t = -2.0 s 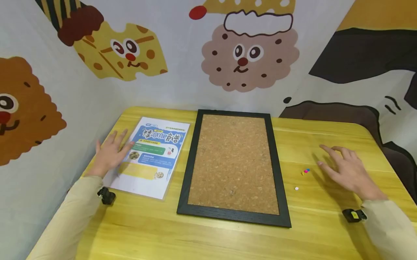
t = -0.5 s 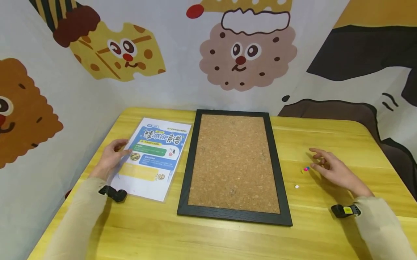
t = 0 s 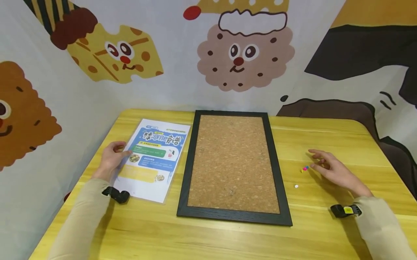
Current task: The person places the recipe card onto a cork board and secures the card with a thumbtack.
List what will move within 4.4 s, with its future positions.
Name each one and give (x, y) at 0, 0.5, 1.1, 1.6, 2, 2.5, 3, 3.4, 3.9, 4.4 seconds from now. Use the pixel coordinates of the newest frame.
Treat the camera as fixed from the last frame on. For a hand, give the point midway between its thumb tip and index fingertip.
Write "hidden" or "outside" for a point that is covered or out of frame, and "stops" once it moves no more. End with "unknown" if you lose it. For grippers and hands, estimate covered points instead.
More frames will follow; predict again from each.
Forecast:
laminated recipe card: (150, 157) (153, 155) (154, 153) (152, 153) (149, 149) (153, 146) (158, 143) (166, 141) (179, 142) (193, 143)
blue thumbtack: (307, 168) (307, 168) (307, 168) (307, 168) (307, 168) (306, 166) (306, 163) (304, 158) (299, 153) (296, 149)
left hand: (127, 148) (128, 148) (123, 148) (121, 141) (119, 136) (122, 129) (125, 124) (134, 121) (148, 123) (162, 125)
right hand: (313, 159) (312, 159) (313, 158) (311, 164) (310, 167) (308, 169) (310, 163) (308, 158) (301, 154) (298, 150)

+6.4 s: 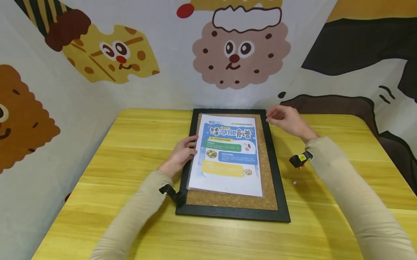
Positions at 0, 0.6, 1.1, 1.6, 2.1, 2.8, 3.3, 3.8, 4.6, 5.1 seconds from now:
blue thumbtack: (267, 118) (265, 121) (254, 122) (248, 125) (243, 122) (233, 120) (230, 119) (227, 118) stops
right hand: (269, 118) (267, 121) (256, 124) (249, 125) (244, 123) (234, 120) (232, 119) (229, 118) stops

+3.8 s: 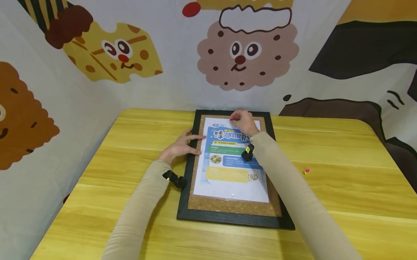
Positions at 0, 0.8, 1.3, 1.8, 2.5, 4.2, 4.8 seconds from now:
right hand: (232, 120) (231, 120) (232, 120) (232, 120) (231, 120) (236, 125) (239, 132)

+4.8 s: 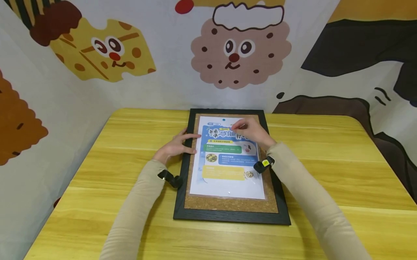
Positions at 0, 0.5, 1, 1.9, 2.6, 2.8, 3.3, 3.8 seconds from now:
right hand: (234, 130) (237, 139) (243, 146) (260, 148) (278, 150) (284, 151) (295, 157) (303, 163)

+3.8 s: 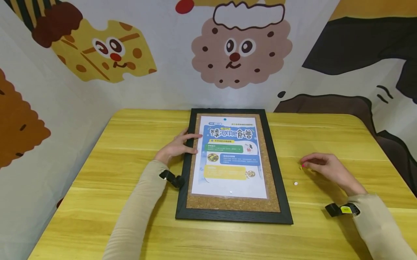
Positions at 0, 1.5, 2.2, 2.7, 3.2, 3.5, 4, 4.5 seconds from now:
pink thumbtack: (304, 165) (303, 167) (301, 161) (296, 152) (283, 145) (276, 144) (266, 141) (256, 138)
right hand: (305, 162) (305, 168) (303, 162) (296, 153) (282, 145) (276, 145) (266, 141) (256, 140)

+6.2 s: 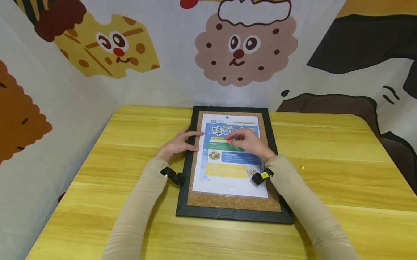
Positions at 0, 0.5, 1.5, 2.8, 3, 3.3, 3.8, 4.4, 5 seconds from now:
pink thumbtack: (228, 139) (222, 139) (205, 142) (200, 143) stops
right hand: (228, 141) (221, 141) (204, 143) (200, 144) stops

